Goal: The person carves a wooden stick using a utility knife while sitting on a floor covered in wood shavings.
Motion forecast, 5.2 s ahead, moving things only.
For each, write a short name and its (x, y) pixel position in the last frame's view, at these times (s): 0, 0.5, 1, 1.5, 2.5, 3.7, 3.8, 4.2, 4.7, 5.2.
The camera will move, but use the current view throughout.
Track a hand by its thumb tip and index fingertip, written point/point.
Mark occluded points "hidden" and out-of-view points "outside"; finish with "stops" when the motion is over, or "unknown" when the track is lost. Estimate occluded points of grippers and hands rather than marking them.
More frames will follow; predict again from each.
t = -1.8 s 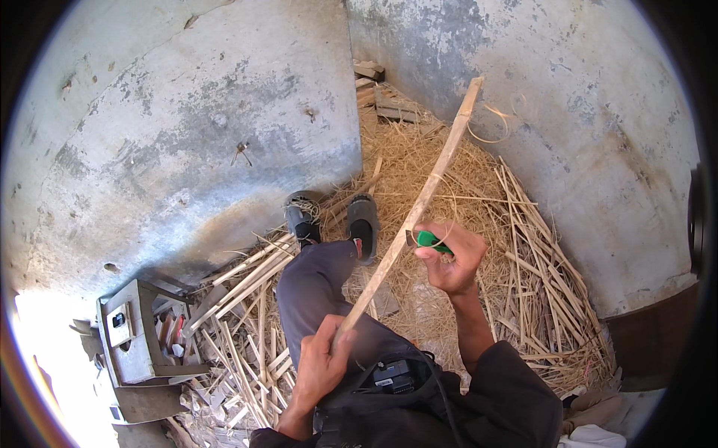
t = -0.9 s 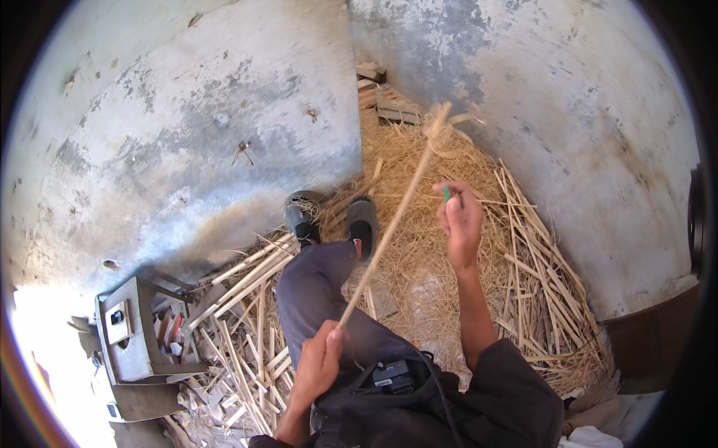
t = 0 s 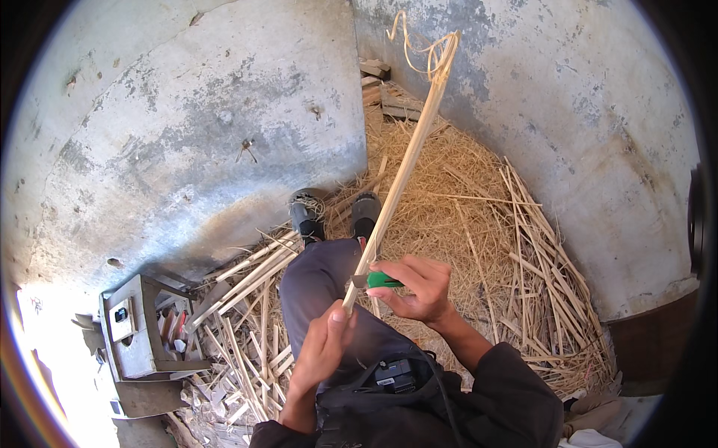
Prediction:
long pale wooden stick: (390, 205) (385, 203) (386, 202) (387, 205) (391, 209) (376, 218) (375, 218) (393, 231) (371, 213) (383, 208)
green utility knife: (381, 280) (386, 282) (380, 285) (384, 281) (394, 267) (407, 223) (407, 222) (472, 147) (429, 206) (410, 250)
left hand: (338, 306)/(353, 326) (336, 310)/(352, 330) (337, 309)/(351, 329) (338, 313)/(351, 327) (340, 316)/(350, 327) (332, 323)/(337, 334) (332, 323)/(337, 334) (336, 337)/(342, 352) (327, 311)/(346, 342) (340, 301)/(359, 318)
right hand: (366, 291)/(376, 266) (372, 294)/(380, 269) (365, 298)/(374, 272) (369, 293)/(379, 267) (380, 274)/(391, 251) (391, 226)/(400, 210) (390, 224)/(399, 207) (470, 150)/(463, 148) (418, 205)/(422, 197) (399, 256)/(399, 244)

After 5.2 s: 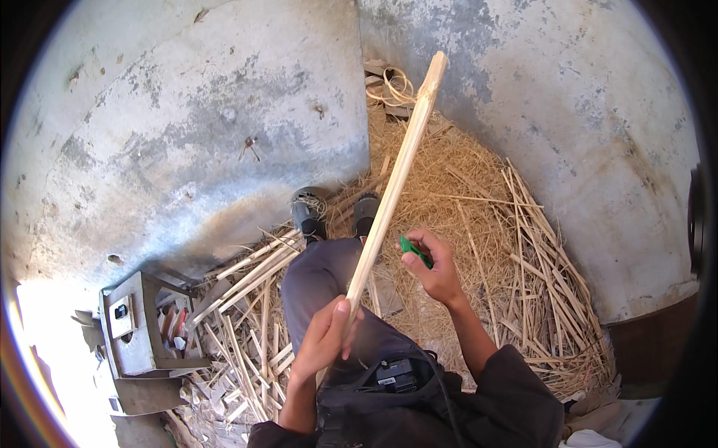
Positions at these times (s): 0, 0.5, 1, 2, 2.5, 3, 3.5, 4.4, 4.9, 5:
long pale wooden stick: (387, 207) (410, 214) (414, 214) (386, 194) (382, 198) (383, 202) (417, 235) (376, 197) stops
green utility knife: (413, 250) (408, 252) (422, 237) (384, 286) (384, 284) (384, 284) (465, 208) (381, 283) stops
left hand: (343, 300)/(361, 317) (354, 298)/(369, 308) (365, 309)/(369, 302) (352, 302)/(358, 305) (352, 304)/(352, 314) (352, 306)/(348, 320) (362, 334)/(355, 343) (350, 309)/(347, 320) stops
right hand: (403, 255)/(403, 244) (384, 258)/(372, 252) (402, 242)/(388, 235) (373, 300)/(375, 271) (373, 294)/(376, 267) (374, 295)/(377, 269) (451, 204)/(453, 194) (373, 291)/(373, 270) stops

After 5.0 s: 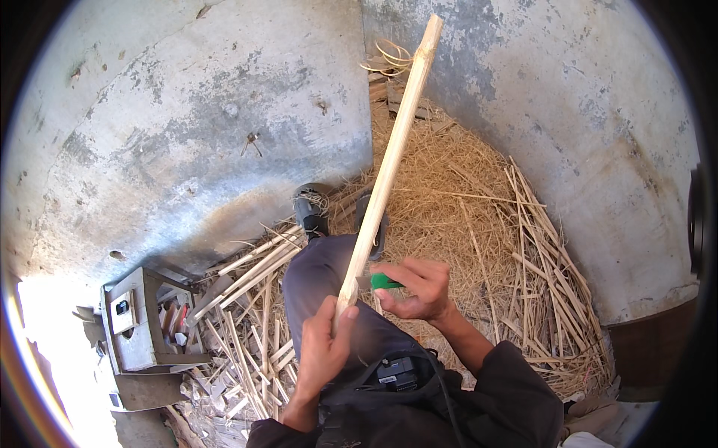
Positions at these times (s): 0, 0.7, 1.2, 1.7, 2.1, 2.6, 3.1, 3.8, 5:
long pale wooden stick: (379, 196) (376, 198) (377, 200) (379, 209) (384, 221) (374, 220) (372, 220) (342, 212) (380, 194)
green utility knife: (384, 281) (385, 277) (386, 274) (400, 254) (423, 218) (423, 188) (429, 153) (458, 183) (377, 290)
left hand: (351, 308)/(345, 318) (351, 310)/(341, 322) (347, 312)/(342, 326) (350, 323)/(343, 333) (350, 331)/(345, 345) (342, 328)/(340, 342) (340, 332)/(338, 339) (326, 321)/(328, 332) (340, 304)/(356, 312)
right hand: (374, 289)/(375, 268) (376, 284)/(379, 262) (377, 281)/(381, 260) (391, 259)/(393, 238) (412, 220)/(414, 204) (411, 191)/(414, 175) (416, 154)/(418, 138) (460, 186)/(459, 175) (369, 296)/(372, 279)

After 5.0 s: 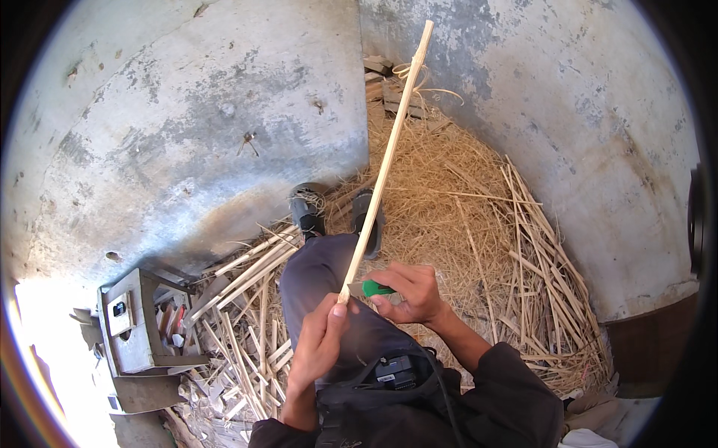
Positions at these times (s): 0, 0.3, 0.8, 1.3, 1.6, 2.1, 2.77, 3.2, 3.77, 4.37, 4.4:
long pale wooden stick: (378, 193) (372, 191) (376, 193) (379, 200) (376, 203) (396, 221) (399, 225) (397, 228) (392, 208) (406, 211) (408, 211)
green utility knife: (376, 289) (376, 286) (379, 280) (396, 259) (392, 261) (437, 212) (439, 212) (478, 176) (420, 238) stops
left hand: (339, 303)/(355, 311) (338, 303)/(349, 310) (343, 303)/(346, 309) (344, 306)/(344, 320) (343, 311)/(342, 322) (351, 333)/(351, 338) (351, 333)/(343, 350) (351, 341)/(344, 353) (358, 323)/(353, 332) (365, 292)/(382, 289) (363, 290)/(384, 290)
right hand: (368, 295)/(371, 277) (370, 291)/(369, 274) (373, 286)/(373, 268) (390, 266)/(390, 247) (389, 269)/(388, 250) (426, 214)/(430, 198) (427, 214)/(426, 199) (476, 185)/(467, 180) (401, 243)/(389, 224) (392, 246)/(374, 241) (394, 246)/(375, 241)

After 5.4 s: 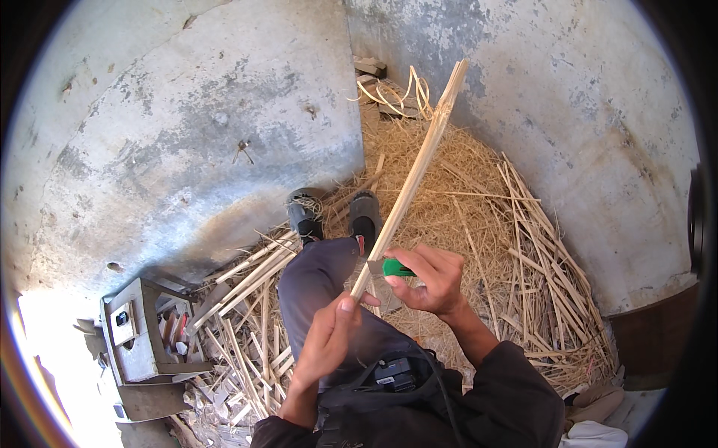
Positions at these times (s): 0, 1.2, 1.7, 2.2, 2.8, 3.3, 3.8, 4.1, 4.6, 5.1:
long pale wooden stick: (398, 213) (397, 219) (388, 231) (384, 234) (382, 247) (370, 241) (360, 226) (371, 223) (375, 217) (384, 224)
green utility knife: (396, 268) (398, 268) (403, 256) (400, 256) (423, 221) (431, 201) (419, 228) (415, 226) (407, 254) (404, 258)
left hand: (346, 298)/(373, 302) (344, 304)/(370, 315) (341, 311)/(365, 321) (339, 316)/(360, 325) (336, 324)/(357, 333) (328, 319)/(350, 335) (324, 304)/(334, 334) (335, 312)/(336, 339) (334, 310)/(339, 340) (338, 320)/(336, 349)
right hand: (385, 276)/(392, 252) (387, 276)/(393, 248) (393, 263)/(397, 237) (391, 263)/(395, 238) (410, 222)/(414, 203) (422, 208)/(412, 201) (417, 245)/(421, 219) (407, 245)/(411, 217) (392, 264)/(393, 241) (387, 270)/(391, 241)

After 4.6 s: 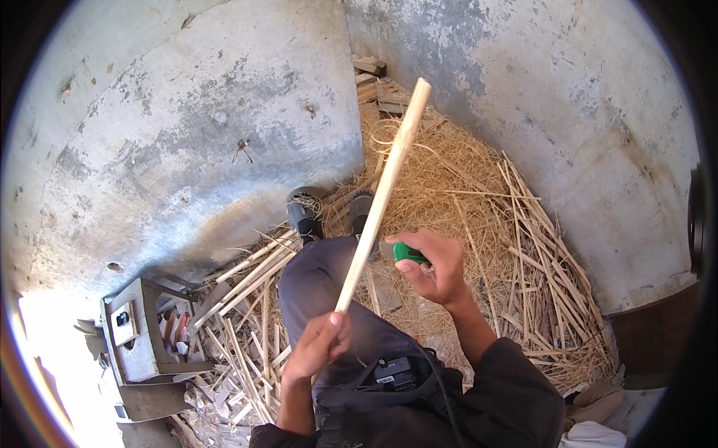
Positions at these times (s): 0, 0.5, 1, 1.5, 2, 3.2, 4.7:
long pale wooden stick: (375, 216) (385, 223) (386, 231) (385, 239) (384, 247) (368, 229) (389, 225)
green utility knife: (407, 253) (404, 257) (409, 257) (409, 251) (431, 219) (413, 251) (410, 254)
left hand: (334, 310)/(340, 339) (338, 319)/(337, 348) (340, 328)/(335, 357) unknown
right hand: (393, 263)/(393, 239) (387, 269)/(391, 240) (393, 266)/(398, 238) (396, 259)/(402, 232) (418, 222)/(422, 201) (405, 256)/(400, 244) (394, 265)/(402, 240)

